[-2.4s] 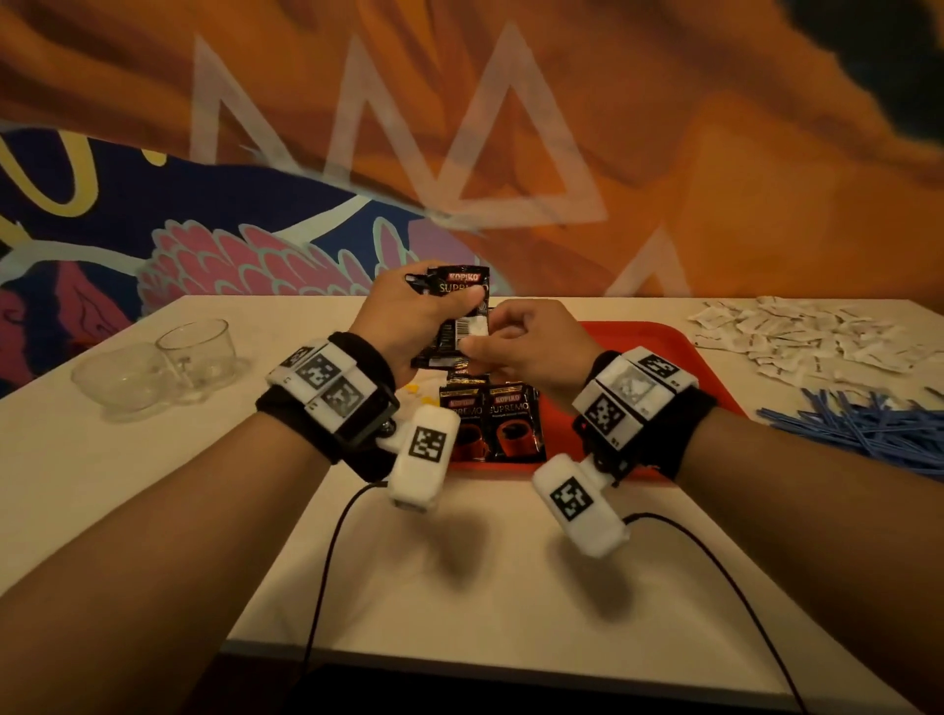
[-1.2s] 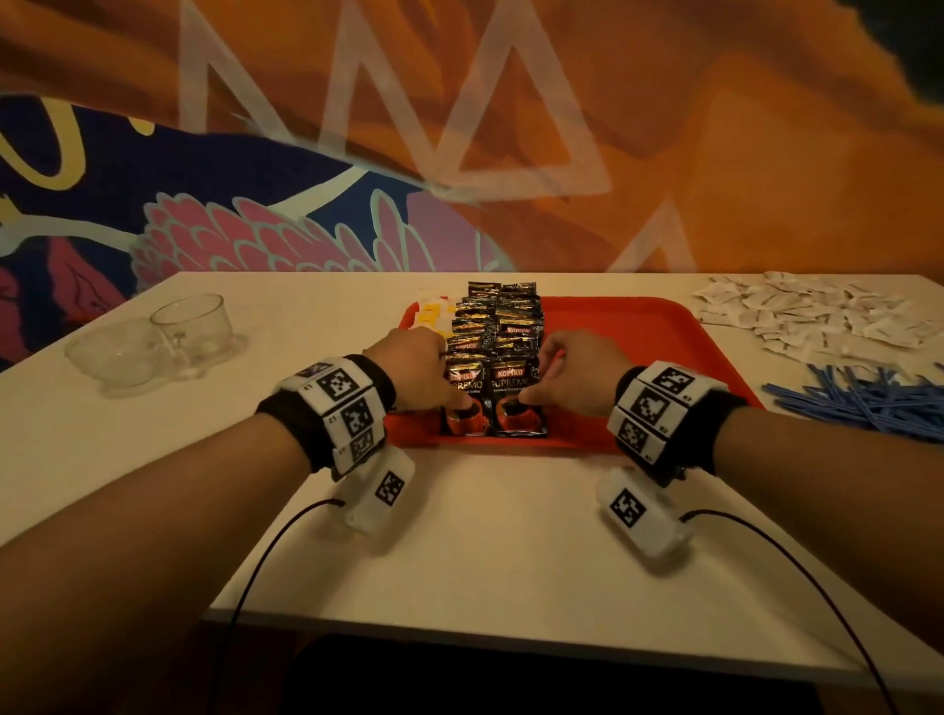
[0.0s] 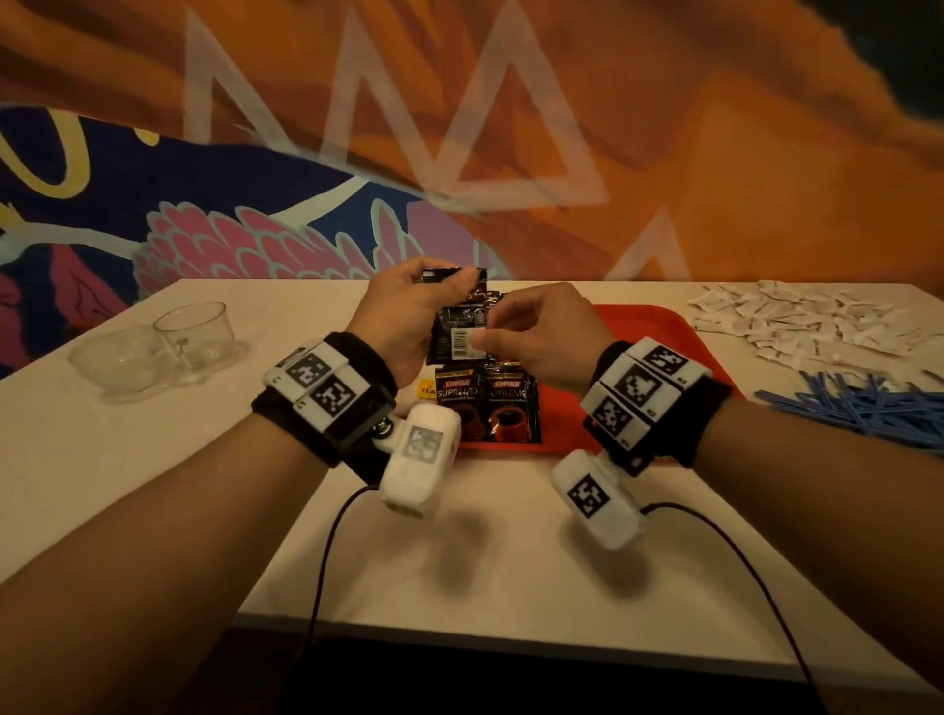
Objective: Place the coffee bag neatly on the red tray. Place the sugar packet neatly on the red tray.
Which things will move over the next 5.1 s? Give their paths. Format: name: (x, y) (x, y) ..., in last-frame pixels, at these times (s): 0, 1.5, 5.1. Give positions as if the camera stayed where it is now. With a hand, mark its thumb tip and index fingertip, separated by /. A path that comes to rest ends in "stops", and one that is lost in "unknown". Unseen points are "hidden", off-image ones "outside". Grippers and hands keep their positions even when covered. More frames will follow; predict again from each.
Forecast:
black coffee sachet: (460, 324) (481, 413) (481, 413)
left hand: (474, 275)/(465, 275) (461, 364)/(428, 351) unknown
right hand: (463, 333)/(484, 334) (550, 405)/(566, 412) unknown

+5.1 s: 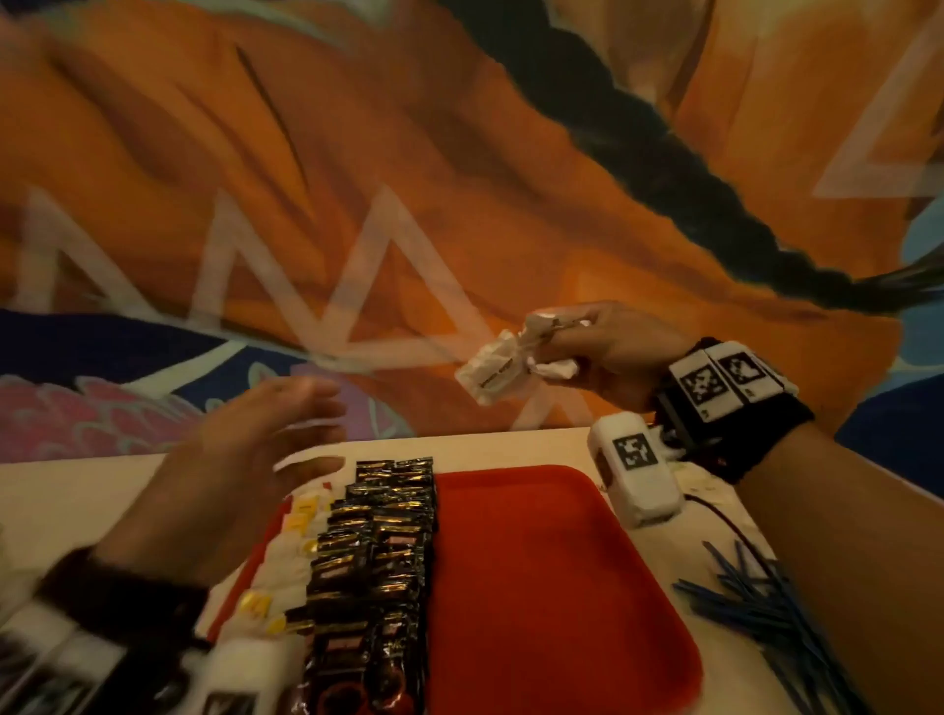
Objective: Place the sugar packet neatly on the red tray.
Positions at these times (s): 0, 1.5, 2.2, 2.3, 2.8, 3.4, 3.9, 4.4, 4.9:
bunch of white sugar packets: hidden (389, 423) (398, 437) (399, 436) (394, 440) (388, 433) (390, 439) (347, 428) (326, 424)
white sugar packet: hidden hidden (423, 404) (442, 382) (433, 399) (447, 408) (435, 420) (455, 449) (458, 481)

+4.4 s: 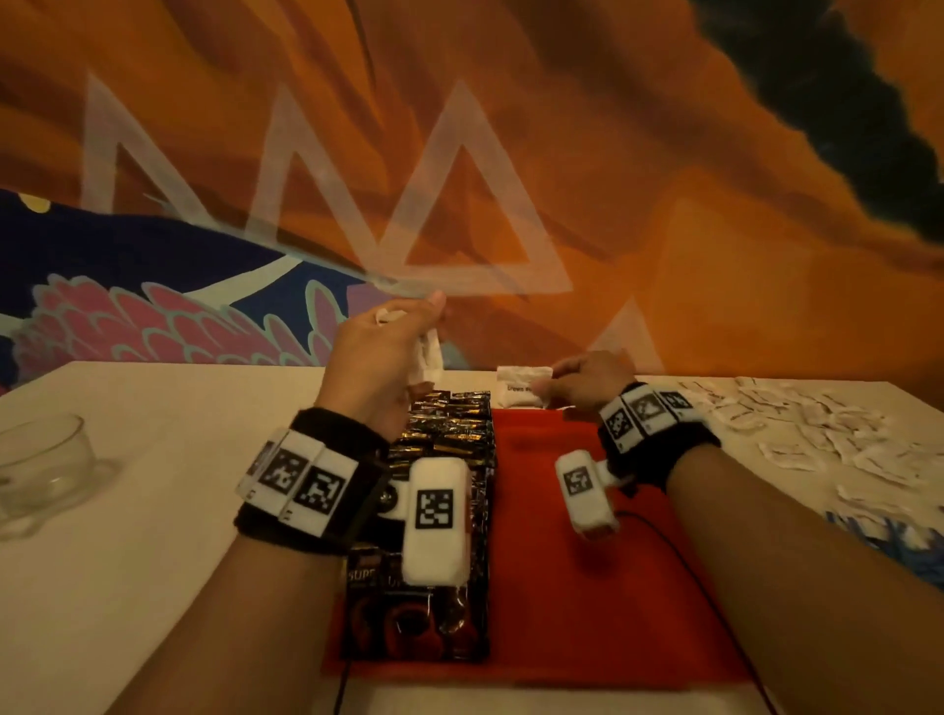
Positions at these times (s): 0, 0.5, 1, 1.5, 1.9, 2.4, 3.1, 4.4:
bunch of white sugar packets: (422, 351) (400, 345) (412, 354) (478, 373) (466, 353) (450, 352) (449, 350) (429, 348)
white sugar packet: (522, 386) (517, 419) stops
white sugar packet: hidden hidden hidden hidden hidden (515, 340) (513, 367) (552, 421)
left hand: (439, 291)/(444, 311) (416, 282)/(424, 301) (433, 302)/(439, 313) (507, 377)/(505, 332) (506, 344)/(508, 332) (493, 337)/(495, 343) (498, 340)/(498, 360) (452, 313)/(459, 326)
right hand: (531, 388)/(537, 384) (527, 388)/(537, 378) (520, 414)/(553, 412) (514, 333)/(514, 339) (491, 381)/(506, 346) (508, 367)/(527, 310) (515, 361)/(522, 351) (555, 418)/(569, 421)

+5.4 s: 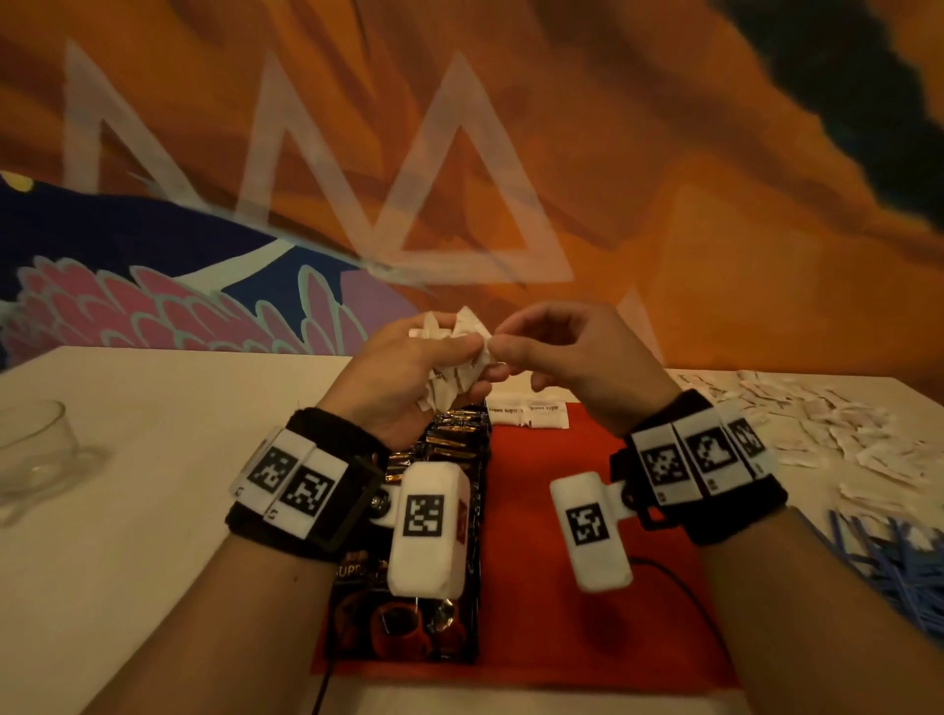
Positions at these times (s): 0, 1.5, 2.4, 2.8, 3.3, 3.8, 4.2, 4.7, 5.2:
bunch of white sugar packets: (444, 366) (425, 323) (385, 312) (380, 310) (395, 314) (436, 341) (412, 330) (443, 341) (423, 332)
white sugar packet: (472, 338) (489, 325) (526, 408) (512, 411) stops
white sugar packet: hidden hidden hidden hidden hidden (471, 329) (463, 329) (494, 366) (487, 320)
left hand: (479, 337)/(487, 329) (475, 303)/(477, 311) (427, 278)/(435, 302) (420, 275)/(428, 296) (432, 319)/(444, 305) (477, 333)/(474, 329) (459, 311)/(459, 314) (496, 340)/(501, 338) (464, 316)/(459, 319)
right hand: (491, 345)/(497, 341) (497, 332)/(510, 318) (535, 410)/(545, 406) (529, 414)/(533, 408) (516, 403)/(550, 413) (482, 338)/(488, 340) (495, 339)/(494, 338) (507, 341)/(520, 316) (509, 332)/(513, 321)

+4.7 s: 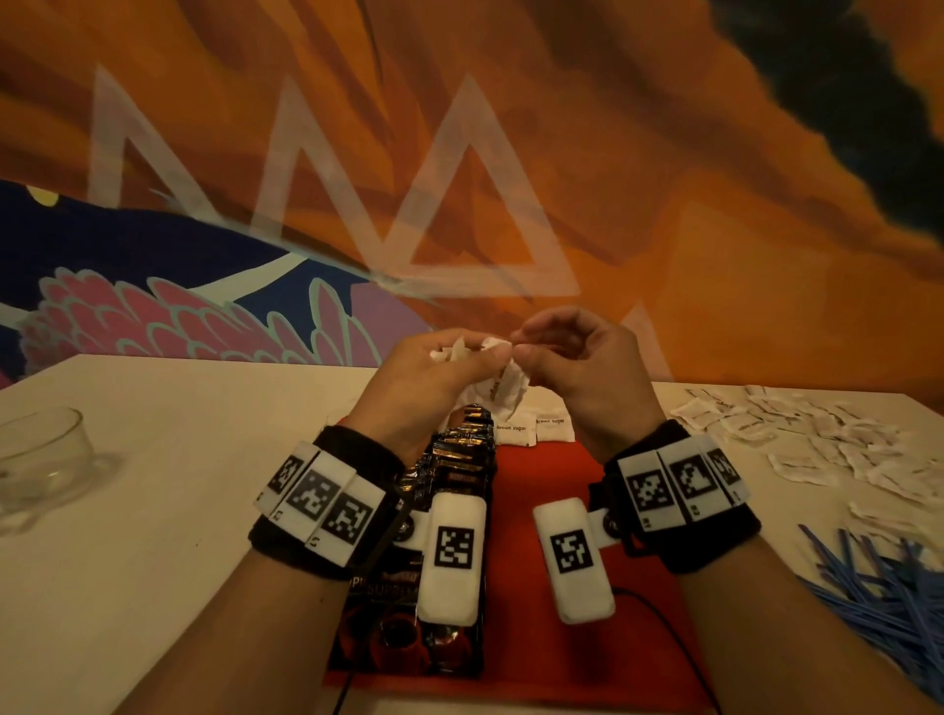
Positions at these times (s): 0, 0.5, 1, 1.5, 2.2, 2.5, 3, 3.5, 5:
bunch of white sugar packets: (451, 355) (432, 347) (437, 345) (433, 340) (408, 327) (409, 328) (438, 374) (479, 342) (467, 340)
white sugar packet: (501, 382) (495, 337) (504, 360) (499, 349) (557, 424) (555, 431) stops
left hand: (503, 355)/(508, 353) (472, 331)/(467, 334) (482, 325)/(482, 339) (466, 310)/(468, 325) (441, 293)/(443, 322) (444, 295)/(445, 324) (460, 326)/(457, 334) (499, 367)/(516, 306) (523, 342)/(521, 333)
right hand: (514, 356)/(527, 331) (516, 347)/(520, 337) (524, 350)/(518, 333) (518, 335)/(520, 313) (569, 424)/(576, 418) (567, 428)/(578, 433) (547, 383)/(571, 384) (500, 341)/(509, 321) (528, 338)/(540, 303)

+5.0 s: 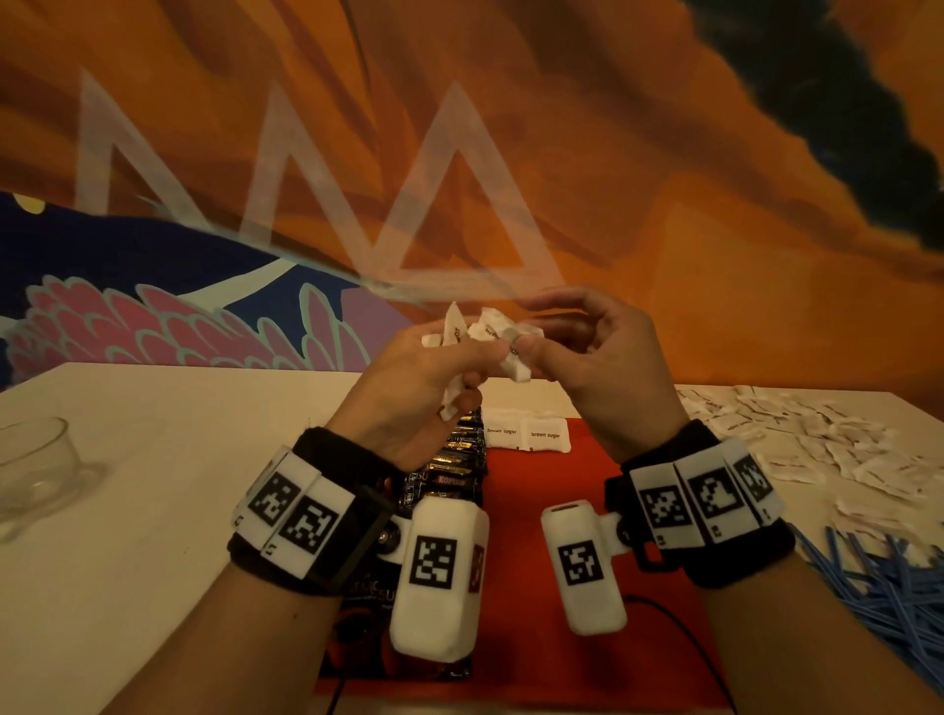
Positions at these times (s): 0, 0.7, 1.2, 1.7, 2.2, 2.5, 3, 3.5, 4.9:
bunch of white sugar packets: (451, 343) (430, 321) (444, 328) (390, 296) (380, 295) (381, 297) (415, 334) (416, 328) (431, 335)
white sugar packet: (504, 343) (495, 319) (509, 319) (526, 419) (505, 432) stops
white sugar packet: hidden hidden hidden hidden hidden hidden (454, 332) (489, 328) (521, 323)
left hand: (507, 344)/(505, 335) (485, 309)/(465, 300) (493, 320)/(494, 280) (431, 288)/(433, 253) (420, 287)/(424, 253) (422, 291)/(428, 266) (461, 331)/(454, 319) (477, 310)/(465, 299) (484, 335)/(496, 285)
right hand: (512, 341)/(524, 306) (530, 326)/(512, 304) (515, 347)/(514, 340) (542, 422)/(546, 421) (509, 442)/(517, 451) (510, 442)/(528, 445) (510, 329)/(523, 341) (496, 348)/(503, 334) (530, 339)/(538, 291)

